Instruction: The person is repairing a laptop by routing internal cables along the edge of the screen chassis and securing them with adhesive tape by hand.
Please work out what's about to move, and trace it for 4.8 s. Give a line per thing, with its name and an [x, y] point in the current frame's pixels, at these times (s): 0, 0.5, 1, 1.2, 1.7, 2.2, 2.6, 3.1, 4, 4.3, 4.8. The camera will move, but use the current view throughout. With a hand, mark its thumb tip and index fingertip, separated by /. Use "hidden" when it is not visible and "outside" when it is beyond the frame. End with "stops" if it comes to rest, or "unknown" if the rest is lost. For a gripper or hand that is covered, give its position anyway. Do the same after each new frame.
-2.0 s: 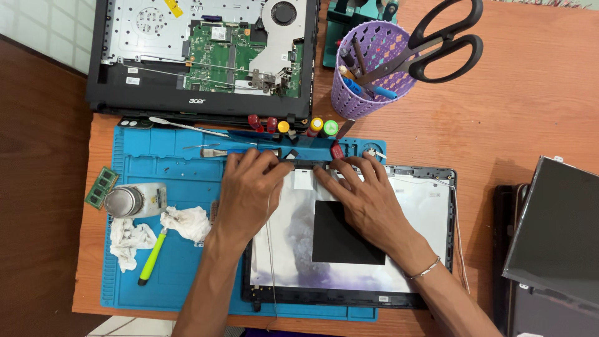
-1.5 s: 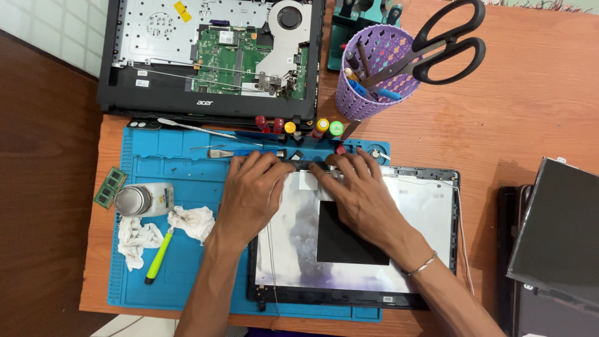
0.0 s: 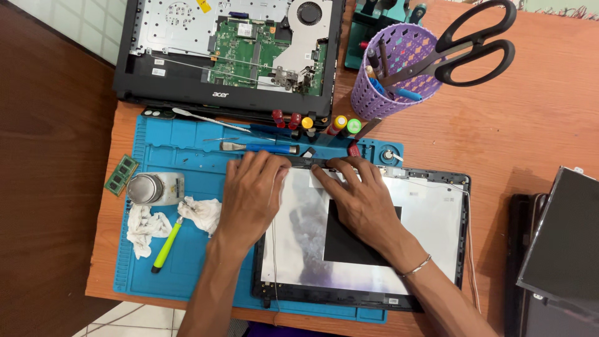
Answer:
thin grey antenna cable: [274, 232] [256, 238] [267, 190] [253, 190] [301, 170] [306, 171] [304, 171] [330, 171] [341, 169] stops
left hand: [287, 171]/[284, 170] [273, 177]/[273, 167] [253, 204]/[257, 197] [233, 198]/[235, 195] [294, 182]/[295, 170] [292, 177]/[294, 172] [287, 175]/[288, 172] [319, 174]/[318, 172] [316, 175]/[334, 163] [319, 172]/[334, 163] [326, 168]/[333, 155]
right hand: [340, 192]/[317, 167] [340, 192]/[318, 168] [340, 191]/[318, 168] [341, 191]/[319, 169] [339, 190]/[319, 171] [335, 187]/[329, 172] [342, 179]/[349, 164] [353, 179]/[352, 170] [368, 186]/[356, 171] [369, 187]/[354, 172] [366, 190]/[350, 169]

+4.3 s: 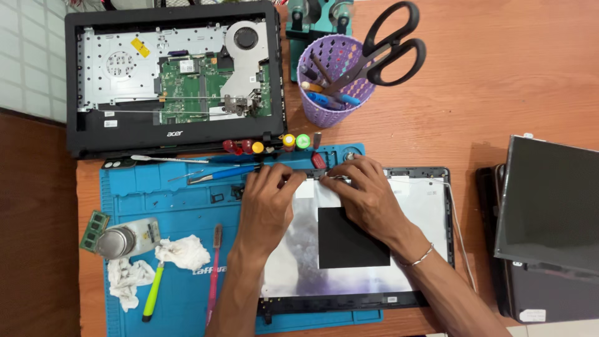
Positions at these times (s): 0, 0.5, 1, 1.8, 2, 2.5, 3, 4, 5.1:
thin grey antenna cable: [310, 179] [308, 179] [312, 179] [312, 181] [314, 180] [312, 182] [296, 182] [287, 182] [281, 186]
left hand: [290, 187]/[303, 175] [297, 181]/[301, 168] [297, 188]/[306, 171] [303, 185]/[307, 180] [303, 186]/[305, 182] [302, 192]/[303, 185] [284, 195]/[290, 186] [280, 188]/[283, 178] [276, 195]/[279, 189]
right hand: [343, 190]/[324, 179] [340, 194]/[319, 178] [338, 194]/[317, 176] [337, 184]/[332, 175] [334, 184]/[336, 175] [336, 185]/[330, 174] [345, 192]/[318, 177] [339, 199]/[302, 176] [339, 201]/[302, 177]

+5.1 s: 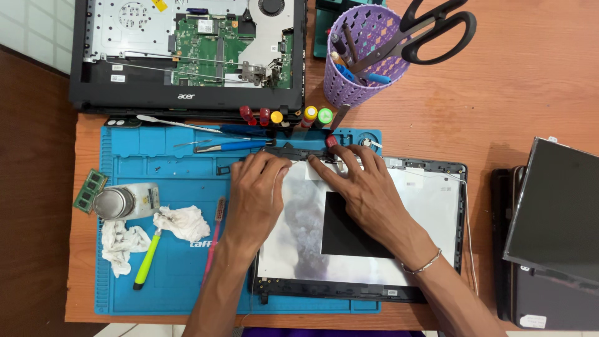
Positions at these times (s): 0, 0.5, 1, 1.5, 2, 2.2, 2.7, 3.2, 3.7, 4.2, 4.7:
thin grey antenna cable: [291, 163] [275, 193] [265, 194] [259, 189] [249, 190] [250, 189] [251, 189] [253, 187] [254, 183] [260, 190] [237, 262]
left hand: [285, 172]/[289, 166] [282, 175]/[288, 164] [273, 182]/[275, 173] [266, 166]/[270, 155] [258, 168]/[264, 159] [257, 166]/[262, 155] [254, 166]/[262, 154] [256, 164]/[261, 153] [263, 157]/[264, 150] [263, 163]/[273, 153] [262, 166]/[273, 147]
right hand: [349, 186]/[314, 156] [346, 188]/[311, 157] [344, 186]/[306, 158] [329, 187]/[296, 157] [323, 185]/[288, 154] [321, 186]/[288, 155] [346, 193]/[307, 164] [323, 186]/[290, 158] [325, 183]/[286, 157] [321, 183]/[284, 155] [323, 188]/[284, 154]

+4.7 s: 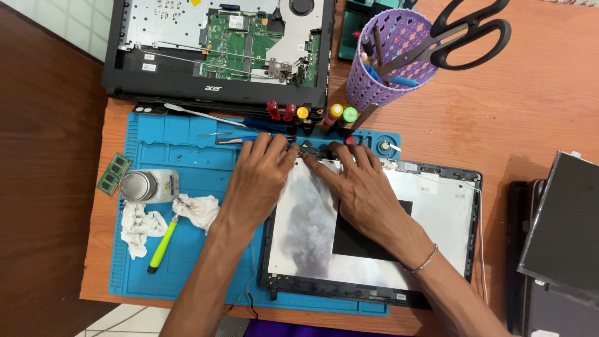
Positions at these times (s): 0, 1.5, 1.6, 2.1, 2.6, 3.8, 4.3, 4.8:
thin grey antenna cable: [253, 255] [253, 242] [252, 242] [251, 241] [251, 242] [247, 239] stops
left hand: [283, 162]/[295, 144] [273, 158]/[284, 144] [273, 157]/[282, 143] [274, 160]/[283, 151] [274, 161]/[284, 149] [273, 170]/[297, 154] [271, 165]/[292, 152] [271, 159]/[292, 151]
right hand: [341, 188]/[307, 152] [331, 187]/[300, 151] [329, 186]/[301, 151] [341, 192]/[310, 156] [340, 192]/[308, 155] [349, 185]/[308, 155] stops

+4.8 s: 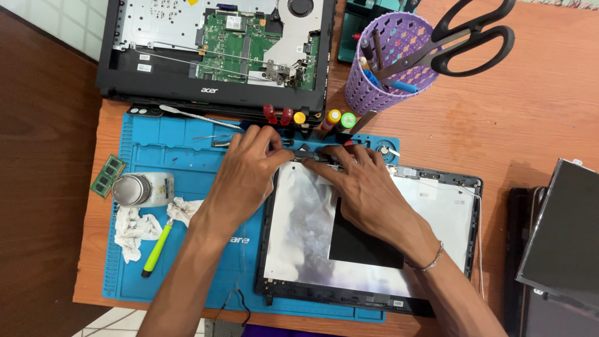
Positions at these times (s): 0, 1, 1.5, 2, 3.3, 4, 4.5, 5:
left hand: [268, 164]/[289, 156] [279, 165]/[287, 156] [281, 179]/[290, 166] [262, 171]/[289, 154] [279, 159]/[287, 154] [273, 163]/[287, 156] [275, 163]/[293, 147] [289, 157]/[296, 141]
right hand: [349, 194]/[305, 158] [345, 192]/[305, 160] [343, 194]/[306, 158] [340, 193]/[303, 160] [342, 192]/[303, 158] [346, 197]/[314, 164] [355, 186]/[328, 162] [359, 185]/[332, 161]

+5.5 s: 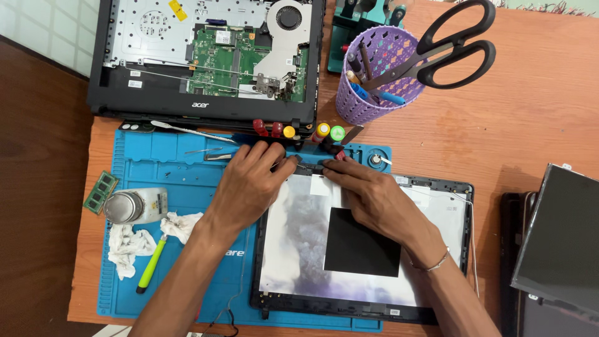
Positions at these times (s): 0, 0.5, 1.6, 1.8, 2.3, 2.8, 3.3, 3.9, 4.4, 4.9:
thin grey antenna cable: [244, 251] [300, 164] [316, 179] [316, 177] [311, 174] [316, 172] [322, 168] stops
left hand: [280, 170]/[290, 159] [280, 173]/[288, 158] [296, 189]/[295, 183] [295, 183]/[294, 181] [303, 178]/[297, 173] [309, 178]/[304, 173] [314, 167]/[309, 166] [292, 171]/[307, 165] stops
right hand: [351, 197]/[326, 172] [357, 186]/[344, 164] [354, 188]/[350, 180] [357, 192]/[350, 181] [356, 193]/[340, 180] [355, 192]/[339, 176] [354, 193]/[339, 176] [357, 192]/[341, 173] [354, 192]/[340, 175] [353, 190]/[338, 169]

